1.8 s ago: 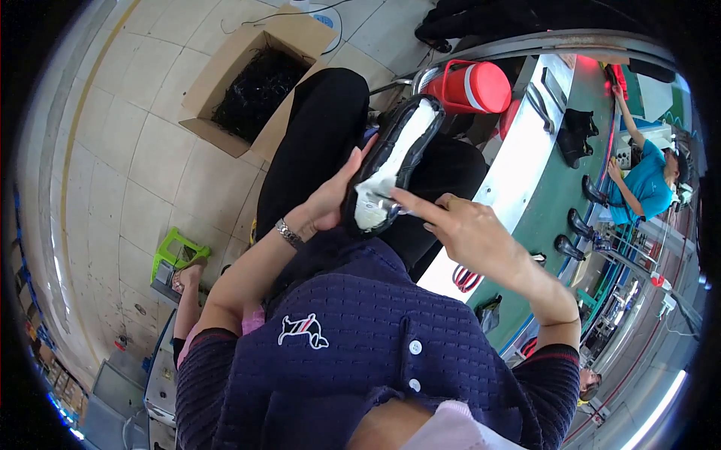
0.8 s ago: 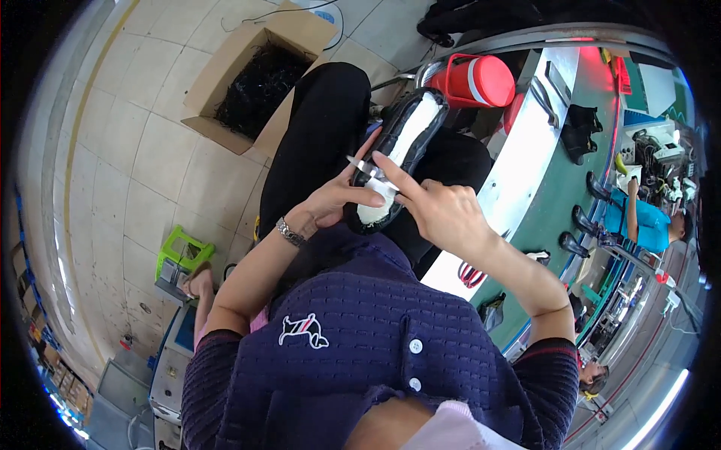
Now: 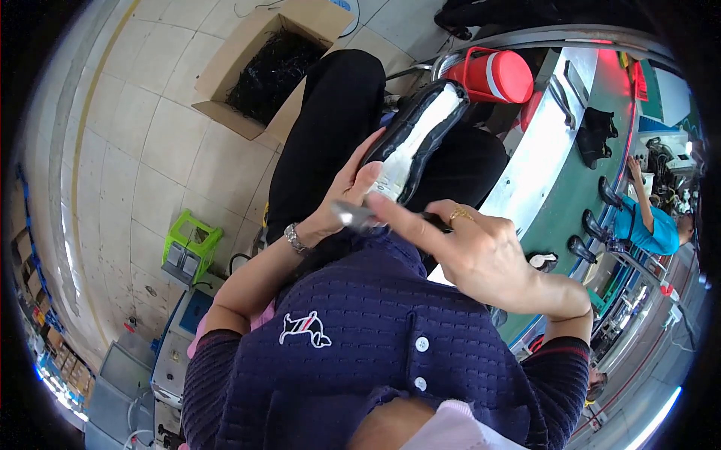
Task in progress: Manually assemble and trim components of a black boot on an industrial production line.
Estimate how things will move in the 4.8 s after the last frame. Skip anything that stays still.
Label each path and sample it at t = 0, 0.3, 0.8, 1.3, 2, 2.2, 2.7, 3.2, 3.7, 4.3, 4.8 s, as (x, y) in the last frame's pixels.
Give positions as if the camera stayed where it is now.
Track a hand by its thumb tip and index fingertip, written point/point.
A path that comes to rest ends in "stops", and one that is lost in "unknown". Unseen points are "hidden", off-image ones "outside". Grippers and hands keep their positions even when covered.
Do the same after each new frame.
black ankle boot: (412, 146) (413, 153) (404, 146) (391, 160) (433, 154) (449, 159) (513, 186) (567, 222) stops
black ankle boot: (593, 146) (593, 146) (593, 146) (593, 146) (593, 146) (593, 146) (593, 146) (593, 146) (590, 160) (562, 218) (392, 108)
green-handled lasting pliers: (377, 218) (363, 239) (402, 217) (498, 124) (510, 214) (526, 220) (619, 267) (619, 267) (619, 267) (619, 267) (498, 202)
left hand: (381, 170)/(384, 132) (392, 218)/(396, 163) (386, 217)/(388, 186) (420, 158)/(401, 112) (428, 203)/(451, 112) (441, 213)/(470, 122) (510, 215)/(527, 141) (463, 153)/(463, 118) (460, 155)/(463, 132) (501, 245)/(545, 178) (377, 172)/(369, 110)
right hand: (442, 225)/(385, 189) (417, 231)/(361, 212) (417, 224)/(373, 200) (447, 142)/(437, 92) (486, 220)/(499, 209) (484, 225)/(504, 209) (529, 232)/(547, 226) (567, 167)/(577, 171) (588, 154)/(588, 156) (607, 207)/(596, 205) (485, 215)/(504, 205)

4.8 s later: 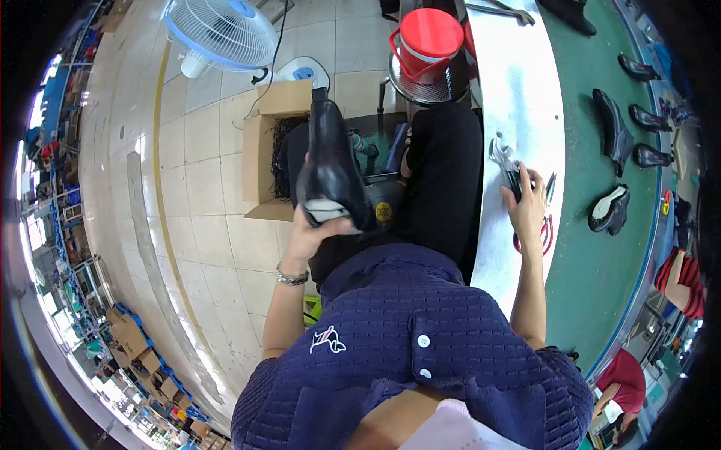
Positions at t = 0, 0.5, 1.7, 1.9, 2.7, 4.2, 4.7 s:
black ankle boot: (331, 166) (355, 185) (358, 179) (361, 179) (354, 175) (349, 174) (356, 176)
green-handled lasting pliers: (508, 169) (462, 160) (378, 139) (372, 131) (429, 108) (502, 151) (502, 151)
red-handled scissors: (541, 223) (541, 223) (541, 223) (541, 223) (541, 223) (367, 204) (526, 219)
left hand: (347, 224)/(324, 176) (359, 176)/(344, 146) (334, 133)/(332, 116) (332, 139)/(337, 124) (325, 134)/(322, 103) (336, 170)/(297, 145) (350, 134)/(346, 132)
right hand: (510, 188)/(524, 164) (463, 172)/(456, 156) (395, 155)/(387, 121) (400, 150)/(384, 113) (430, 135)/(434, 94) (370, 204)/(385, 233) (520, 227)/(527, 227)

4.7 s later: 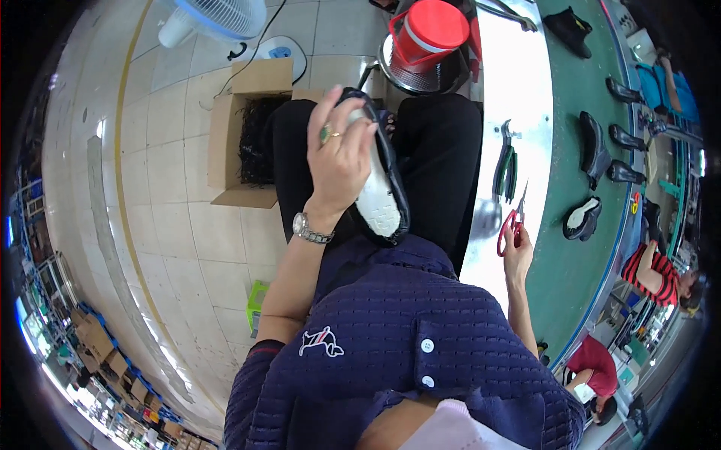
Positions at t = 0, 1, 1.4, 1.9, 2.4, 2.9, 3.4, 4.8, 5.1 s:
black ankle boot: (375, 174) (418, 97) (408, 99) (409, 109) (411, 103) (401, 95) (409, 92) (406, 88) (398, 85)
green-handled lasting pliers: (506, 157) (528, 154) (481, 118) (469, 125) (494, 70) (475, 62) (465, 101) (431, 76) (415, 78)
left hand: (372, 128)/(367, 126) (434, 81)/(428, 70) (427, 65)/(406, 63) (423, 137)/(427, 84) (422, 127)/(425, 83) (428, 112)/(425, 73) (413, 95)/(413, 73) (399, 110)/(403, 82) (398, 103)/(397, 72)
right hand: (507, 228)/(511, 227) (517, 154)/(511, 152) (478, 127)/(470, 91) (466, 144)/(467, 109) (476, 97)/(482, 64) (476, 91)/(479, 55) (468, 123)/(464, 88) (444, 108)/(439, 60) (437, 106)/(429, 56)

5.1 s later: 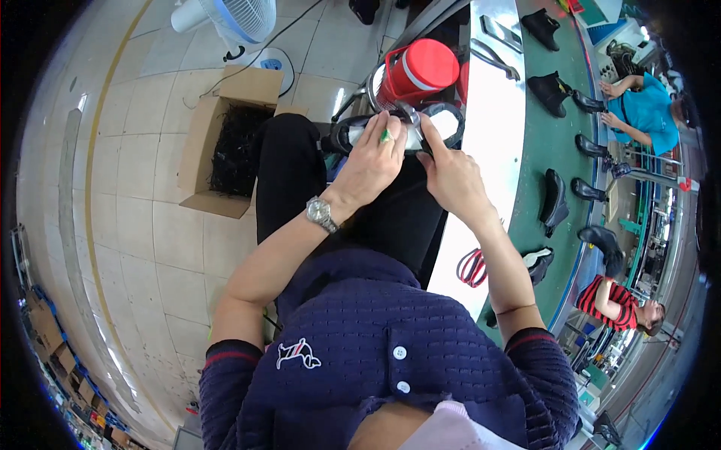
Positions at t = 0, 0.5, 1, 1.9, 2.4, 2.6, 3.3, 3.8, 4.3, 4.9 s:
black ankle boot: (397, 132) (401, 129) (391, 151) (356, 184) (353, 183) (352, 189) (341, 187) (348, 185) stops
green-handled lasting pliers: (419, 133) (403, 133) (436, 131) (373, 201) (385, 195) (371, 131) (356, 164) (358, 176) (353, 200) (341, 222)
left hand: (393, 148)/(399, 121) (369, 149)/(377, 114) (360, 166)/(360, 92) (334, 207)/(325, 185) (350, 165)/(341, 136) (355, 169)/(347, 138) (349, 194)/(333, 138) (337, 197)/(328, 164) (328, 207)/(327, 170) (342, 230)/(325, 170)
right hand: (427, 156)/(430, 111) (407, 153)/(416, 109) (435, 155)/(437, 120) (384, 224)/(356, 186) (396, 221)/(368, 176) (375, 157)/(347, 107) (375, 187)/(342, 147) (376, 196)/(344, 157) (369, 219)/(335, 182) (373, 230)/(327, 214)

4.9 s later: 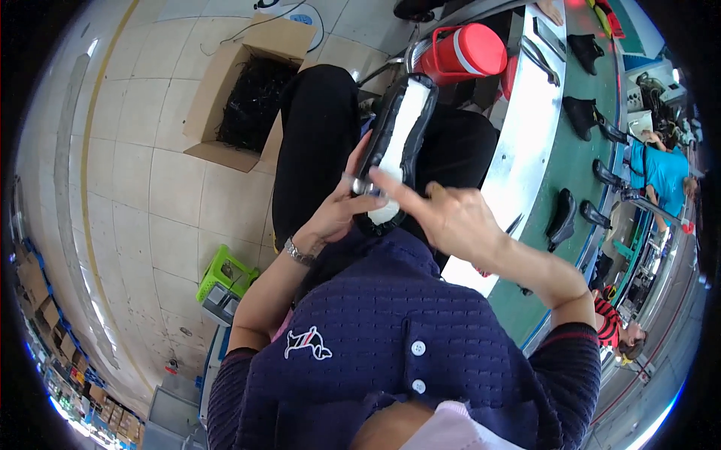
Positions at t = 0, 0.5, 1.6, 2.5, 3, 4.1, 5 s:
black ankle boot: (394, 152) (390, 151) (390, 87) (569, 178) (561, 152) hidden hidden
black ankle boot: (581, 116) (581, 116) (581, 116) (581, 116) (581, 116) hidden (372, 72)
green-handled lasting pliers: (381, 192) (384, 195) (501, 173) (500, 180) stops
left hand: (386, 201)/(370, 134) (383, 215)/(364, 136) (406, 158)/(385, 41) (453, 173)/(466, 128) (441, 145)/(449, 113) (433, 140)/(428, 105) (378, 156)/(331, 56)
right hand: (417, 205)/(376, 181) (416, 207)/(376, 179) (488, 186)/(505, 166) (566, 181)/(577, 186) (562, 132)/(572, 130) (605, 151)/(603, 136) (378, 133)/(403, 49)

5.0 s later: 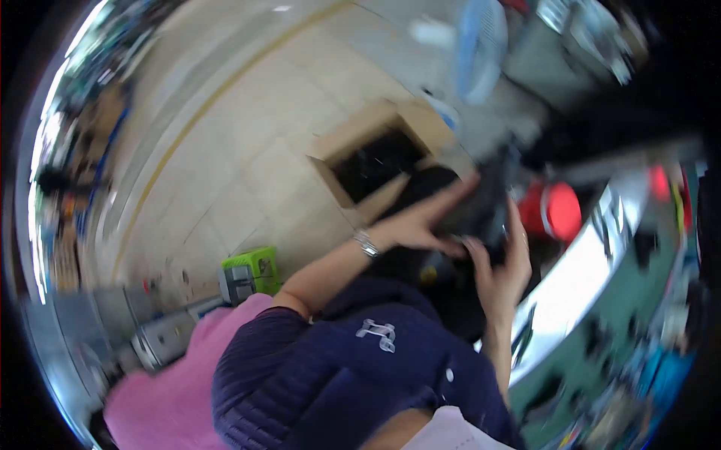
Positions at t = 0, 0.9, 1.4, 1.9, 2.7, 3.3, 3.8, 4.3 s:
black ankle boot: (484, 205) (433, 237) (453, 252) (455, 264) (457, 261) (458, 258) (463, 258) (482, 239)
green-handled lasting pliers: (522, 337) (525, 325) (503, 263) (504, 254) (535, 220) (516, 213) (500, 208) hidden
left hand: (457, 258)/(469, 179) (437, 223)/(438, 222) (477, 236)/(473, 212) (491, 217)/(500, 210) (492, 212)/(498, 206) (487, 209)/(496, 198) (486, 214)/(501, 202) (508, 204)/(508, 206)
right hand: (468, 241)/(510, 200) (523, 327)/(530, 323) (502, 276)/(505, 253) (491, 264)/(501, 241) (516, 251)/(535, 208) (509, 240)/(522, 199) (497, 238)/(511, 202) (533, 281)/(557, 274)

